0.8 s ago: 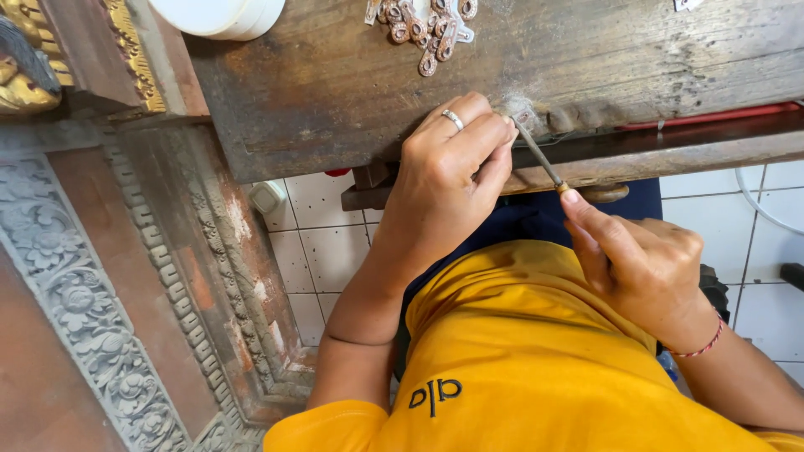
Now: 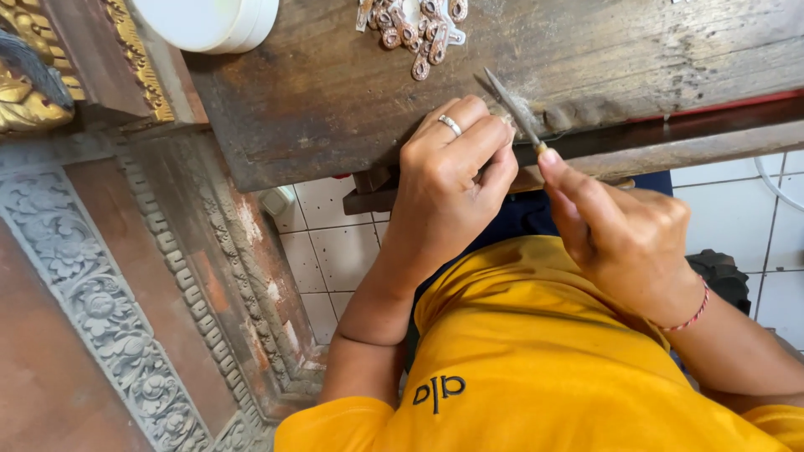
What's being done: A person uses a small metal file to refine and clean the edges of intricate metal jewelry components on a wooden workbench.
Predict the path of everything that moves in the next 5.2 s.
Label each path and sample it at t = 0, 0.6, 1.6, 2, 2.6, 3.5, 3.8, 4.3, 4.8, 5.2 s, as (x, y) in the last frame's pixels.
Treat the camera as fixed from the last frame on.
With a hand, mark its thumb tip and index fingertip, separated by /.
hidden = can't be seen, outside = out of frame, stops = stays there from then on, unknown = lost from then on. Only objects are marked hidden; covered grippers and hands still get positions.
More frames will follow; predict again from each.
small metal file with wooden handle: (516, 113) (524, 133) (542, 137) (522, 93) (539, 156) (516, 121) (532, 138) (516, 122) (527, 95) (549, 153)
right hand: (561, 185)/(548, 161) (568, 209)/(553, 178) (579, 223)/(574, 185) (563, 178)/(554, 144) (576, 226)/(569, 201) (560, 181)/(550, 165) (576, 193)/(564, 176) (567, 185)/(554, 167) (570, 176)/(561, 145) (592, 224)/(583, 198)

